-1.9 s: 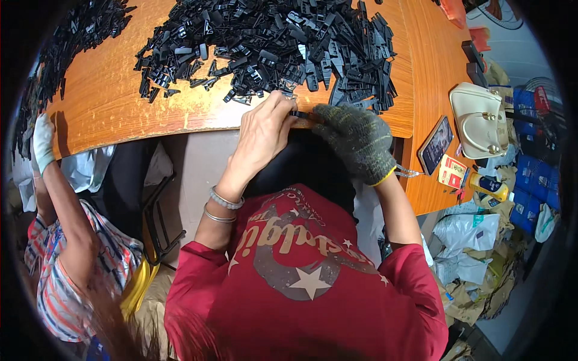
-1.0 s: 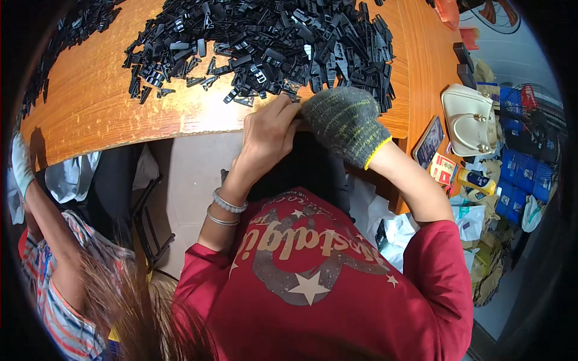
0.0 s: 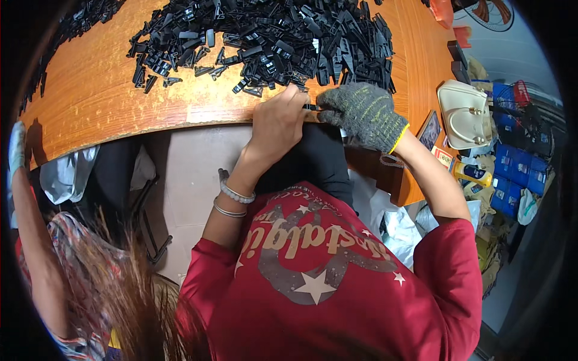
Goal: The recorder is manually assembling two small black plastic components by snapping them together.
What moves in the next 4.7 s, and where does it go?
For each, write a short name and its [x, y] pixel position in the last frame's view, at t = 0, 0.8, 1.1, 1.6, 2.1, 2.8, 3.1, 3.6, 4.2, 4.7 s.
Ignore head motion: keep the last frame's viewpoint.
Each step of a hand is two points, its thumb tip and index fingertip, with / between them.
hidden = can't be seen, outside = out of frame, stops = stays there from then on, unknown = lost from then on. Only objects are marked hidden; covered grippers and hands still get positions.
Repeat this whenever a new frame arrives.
small black plastic clip: [309, 106] hidden hidden [310, 104] [320, 110] [335, 120] [336, 123] hidden hidden hidden
long black plastic piece: [322, 108] hidden hidden [338, 106] [352, 111] [359, 122] [355, 126] [367, 145] hidden hidden
left hand: [307, 108]/[306, 101] [305, 113]/[307, 103] [304, 111]/[307, 103] [305, 105]/[305, 96] [313, 104]/[318, 103] [325, 113]/[331, 121] [329, 119]/[326, 126] [343, 102]/[327, 98] [337, 92]/[325, 94] [313, 108]/[305, 108]
right hand: [325, 114]/[328, 103] [318, 117]/[324, 110] [314, 113]/[322, 107] [335, 117]/[334, 99] [346, 125]/[340, 110] [343, 135]/[341, 108] [338, 137]/[334, 114] [380, 141]/[373, 133] [397, 199]/[396, 194] [334, 139]/[337, 120]

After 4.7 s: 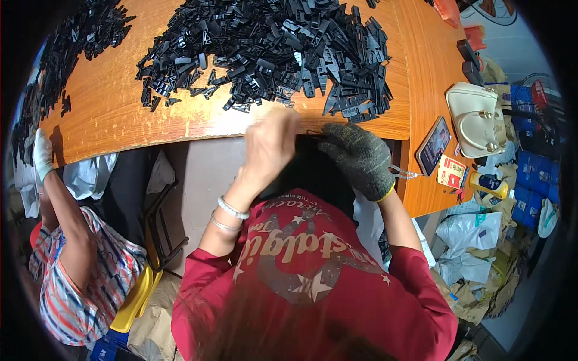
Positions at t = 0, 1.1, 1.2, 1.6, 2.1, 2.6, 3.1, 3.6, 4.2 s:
small black plastic clip: hidden [303, 122] [303, 122] [306, 126] [300, 124] [329, 141] hidden hidden hidden
long black plastic piece: [320, 134] [313, 125] [313, 125] [315, 130] [320, 127] [347, 142] hidden hidden hidden
left hand: [302, 120]/[294, 121] [300, 125]/[302, 114] [302, 126]/[302, 115] [305, 130]/[301, 122] [306, 128]/[301, 120] [323, 134]/[326, 133] [329, 113]/[316, 108] [310, 136]/[309, 125] [294, 117]/[294, 113]
right hand: [326, 150]/[329, 131] [314, 129]/[323, 127] [316, 130]/[325, 128] [318, 134]/[326, 128] [318, 136]/[321, 120] [345, 149]/[340, 131] [405, 197]/[408, 189] [349, 147]/[348, 123] [322, 139]/[328, 126]

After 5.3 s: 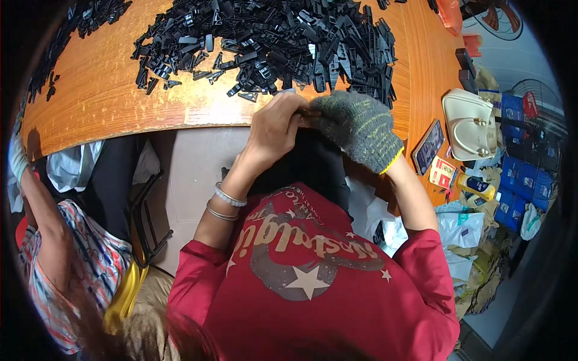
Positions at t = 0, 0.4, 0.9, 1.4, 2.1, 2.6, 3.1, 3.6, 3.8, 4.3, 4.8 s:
small black plastic clip: [303, 112] [301, 114] [306, 126] [313, 140] hidden hidden hidden hidden hidden hidden hidden
long black plastic piece: [315, 114] [313, 117] [328, 127] [344, 139] hidden hidden hidden hidden hidden hidden hidden
long black plastic piece: hidden hidden hidden hidden hidden [353, 137] [352, 124] [326, 115] [323, 115] [331, 119] [339, 123]
left hand: [297, 113]/[303, 104] [297, 115]/[303, 104] [297, 118]/[294, 112] [306, 123]/[321, 113] [347, 113]/[339, 105] [342, 134]/[337, 128] [304, 115]/[306, 105] [304, 116]/[306, 106] [304, 116]/[306, 106] [309, 122]/[311, 112] [307, 124]/[311, 115]
right hand: [313, 121]/[322, 112] [311, 121]/[324, 117] [305, 124]/[315, 115] [341, 149]/[335, 127] [415, 205]/[415, 196] [361, 149]/[364, 122] [346, 132]/[350, 111] [330, 123]/[330, 109] [328, 122]/[329, 114] [331, 129]/[332, 125] [339, 134]/[337, 115]

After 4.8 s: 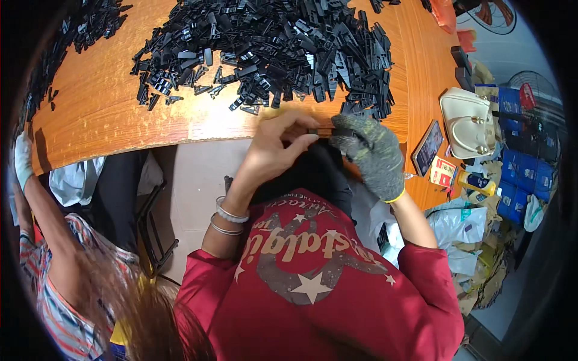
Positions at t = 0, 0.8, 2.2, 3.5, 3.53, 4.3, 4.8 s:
long black plastic piece: hidden hidden hidden hidden hidden [346, 153] [375, 168]
left hand: [309, 134]/[312, 125] [353, 118]/[348, 111] [279, 107]/[278, 100] [303, 131]/[309, 119] [304, 131]/[308, 120] [315, 148]/[321, 141] [357, 141]/[350, 130]
right hand: [340, 142]/[338, 124] [402, 220]/[407, 212] [341, 136]/[334, 123] [318, 138]/[319, 133] [318, 138]/[319, 133] [337, 165]/[333, 144] [388, 184]/[388, 169]

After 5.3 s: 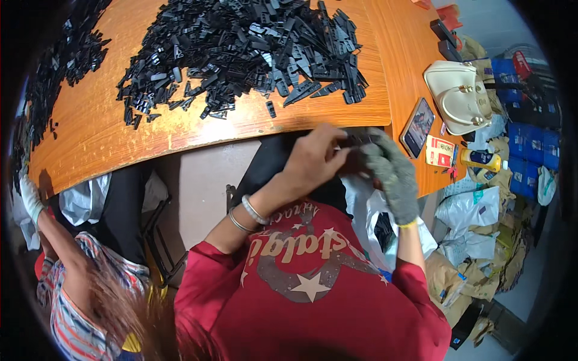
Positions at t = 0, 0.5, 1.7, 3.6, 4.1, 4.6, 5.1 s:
small black plastic clip: [271, 109] [282, 118] [294, 130] hidden hidden hidden hidden
long black plastic piece: [355, 140] [311, 127] [316, 130] hidden hidden hidden hidden
long black plastic piece: hidden hidden hidden [307, 120] [303, 114] [296, 118] hidden
left hand: [344, 151]/[342, 136] [274, 120]/[277, 111] [283, 130]/[286, 122] [270, 119]/[266, 110] [280, 123]/[275, 114] [281, 123]/[278, 115] [282, 124]/[281, 113]
right hand: [374, 164]/[372, 145] [310, 138]/[313, 121] [305, 138]/[305, 118] [310, 135]/[307, 114] [309, 126]/[305, 106] [300, 125]/[303, 114] [295, 126]/[298, 122]

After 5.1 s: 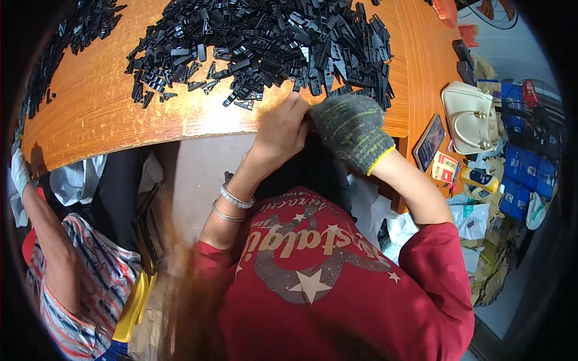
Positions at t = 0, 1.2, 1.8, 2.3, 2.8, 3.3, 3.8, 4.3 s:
small black plastic clip: hidden hidden hidden [307, 100] [312, 114] [313, 114] [312, 123] [312, 133]
long black plastic piece: [340, 91] [340, 91] [353, 127] [338, 123] [328, 117] [323, 117] [333, 124] [343, 131]
left hand: [306, 121]/[307, 110] [347, 140]/[337, 133] [339, 135]/[332, 130] [305, 105]/[301, 99] [308, 119]/[308, 110] [310, 119]/[312, 111] [309, 120]/[308, 111] [313, 126]/[314, 123]
right hand: [319, 125]/[321, 122] [365, 163]/[360, 149] [376, 158]/[384, 133] [336, 139]/[338, 117] [334, 127]/[331, 110] [326, 124]/[332, 118] [325, 123]/[326, 117] [347, 139]/[340, 121]

